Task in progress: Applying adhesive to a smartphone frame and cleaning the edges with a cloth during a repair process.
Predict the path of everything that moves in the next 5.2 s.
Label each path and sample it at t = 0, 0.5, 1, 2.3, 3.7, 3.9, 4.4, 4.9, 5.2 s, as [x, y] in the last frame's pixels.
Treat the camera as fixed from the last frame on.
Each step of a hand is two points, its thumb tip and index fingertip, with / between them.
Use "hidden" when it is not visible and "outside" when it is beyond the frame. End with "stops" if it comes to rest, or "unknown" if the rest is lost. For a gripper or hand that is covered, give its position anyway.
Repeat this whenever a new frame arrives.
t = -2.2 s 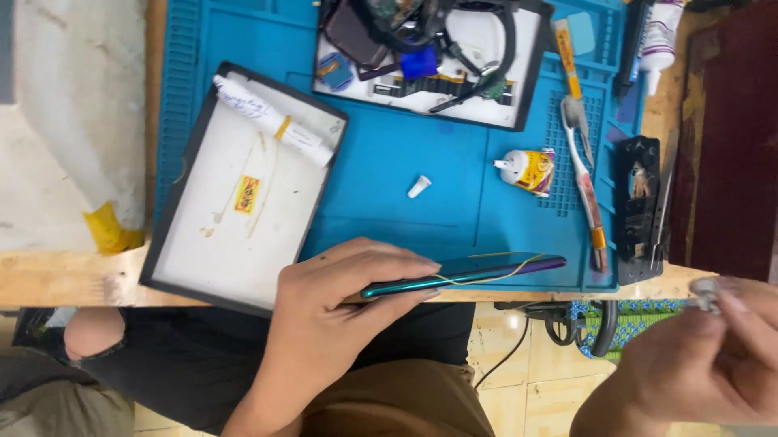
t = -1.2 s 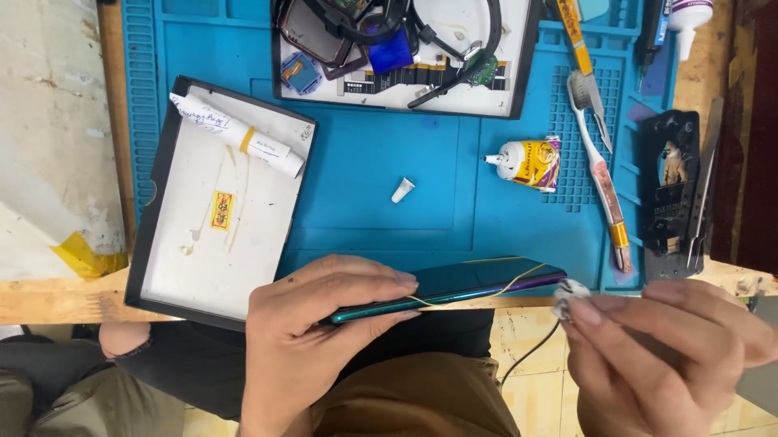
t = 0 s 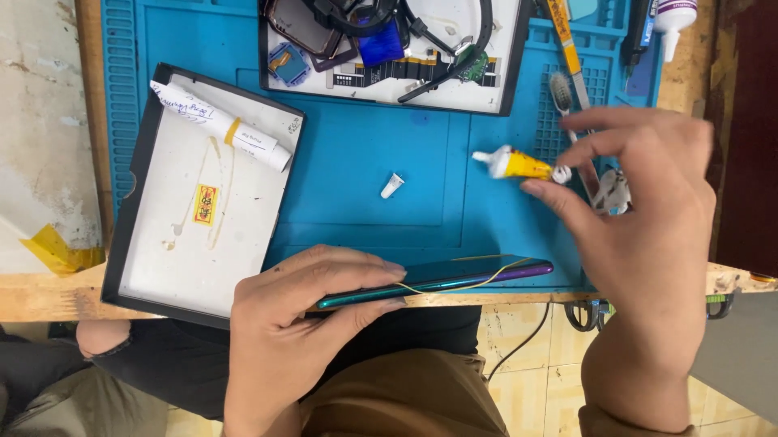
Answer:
teal-purple smartphone with rubber band: [435, 280] [423, 280] [415, 281] [422, 287] [419, 296] [419, 291] [418, 291] [427, 292] [432, 286]
yellow adhesive tube: [523, 165] [606, 316] [559, 338] [568, 170] [506, 138] stops
small stained white cloth: [614, 192] [614, 192] [614, 192] [614, 192] [465, 280] [488, 269] [483, 272] [629, 277] [702, 292]
left hand: [400, 300]/[399, 280] [391, 302]/[388, 274] [384, 309]/[381, 275] [392, 307]/[389, 284] [386, 314]/[389, 287] [385, 311]/[390, 282] [384, 312]/[388, 283] [393, 313]/[393, 290] [395, 309]/[397, 286]
right hand: [529, 174]/[575, 157] [549, 318]/[608, 277] [533, 350]/[544, 304] [558, 174]/[597, 147] [456, 299]/[456, 294] [478, 292]/[473, 289] [472, 302]/[468, 287] [655, 292]/[664, 299] [736, 310]/[732, 305]

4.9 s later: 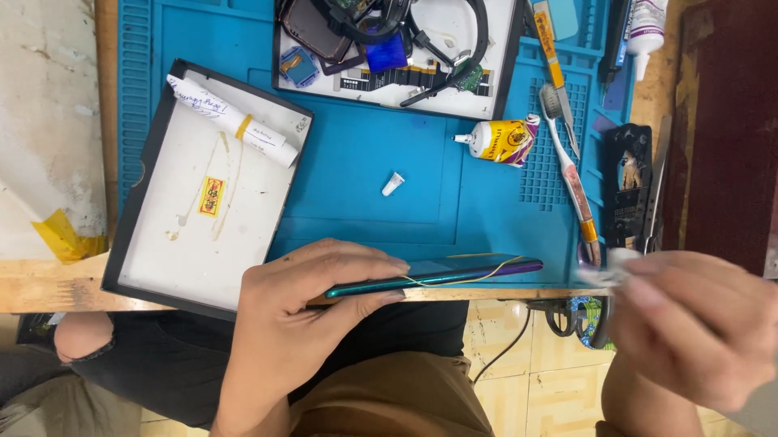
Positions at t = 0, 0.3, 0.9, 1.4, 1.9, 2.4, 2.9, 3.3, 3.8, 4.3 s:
teal-purple smartphone with rubber band: [433, 276] [437, 270] [492, 322] [508, 396] [506, 380] [496, 360] [461, 315] [462, 304] [449, 274] [427, 264]
yellow adhesive tube: [501, 141] [501, 141] [501, 141] [501, 141] [501, 141] [501, 141] [501, 141] [505, 140] [624, 286] [527, 322]
small stained white cloth: [611, 267] [673, 285] hidden hidden hidden hidden hidden hidden [602, 191] [602, 191]
left hand: [400, 296]/[401, 272] [402, 292]/[404, 270] [442, 303]/[445, 246] [448, 380]/[484, 335] [444, 369]/[478, 325] [422, 358]/[458, 311] [418, 301]/[440, 281] [451, 391]/[443, 270] [431, 346]/[429, 255] [407, 320]/[411, 250]
right hand: [635, 280]/[643, 284] [704, 296]/[701, 295] [634, 305]/[600, 357] [669, 362]/[586, 363] [661, 349]/[574, 327] [626, 313]/[598, 374] [634, 215]/[624, 201] [505, 177]/[535, 124] [608, 312]/[633, 268] [531, 349]/[514, 292]

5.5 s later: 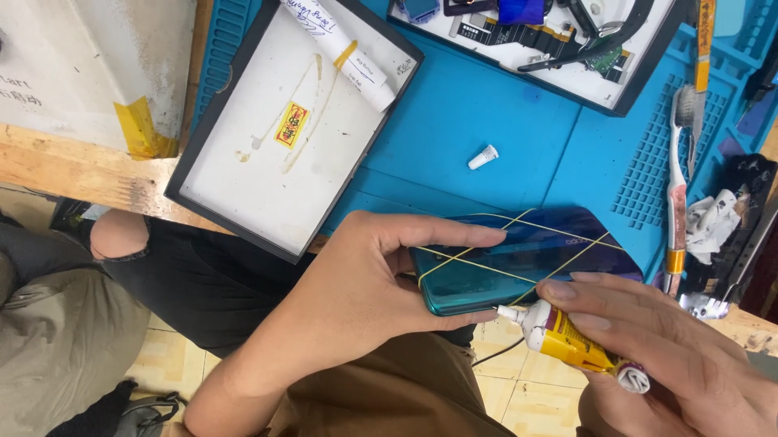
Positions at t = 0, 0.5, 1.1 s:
yellow adhesive tube: [574, 344] [569, 338] [630, 203]
right hand: [591, 389]/[581, 304] [593, 381]/[571, 298] outside

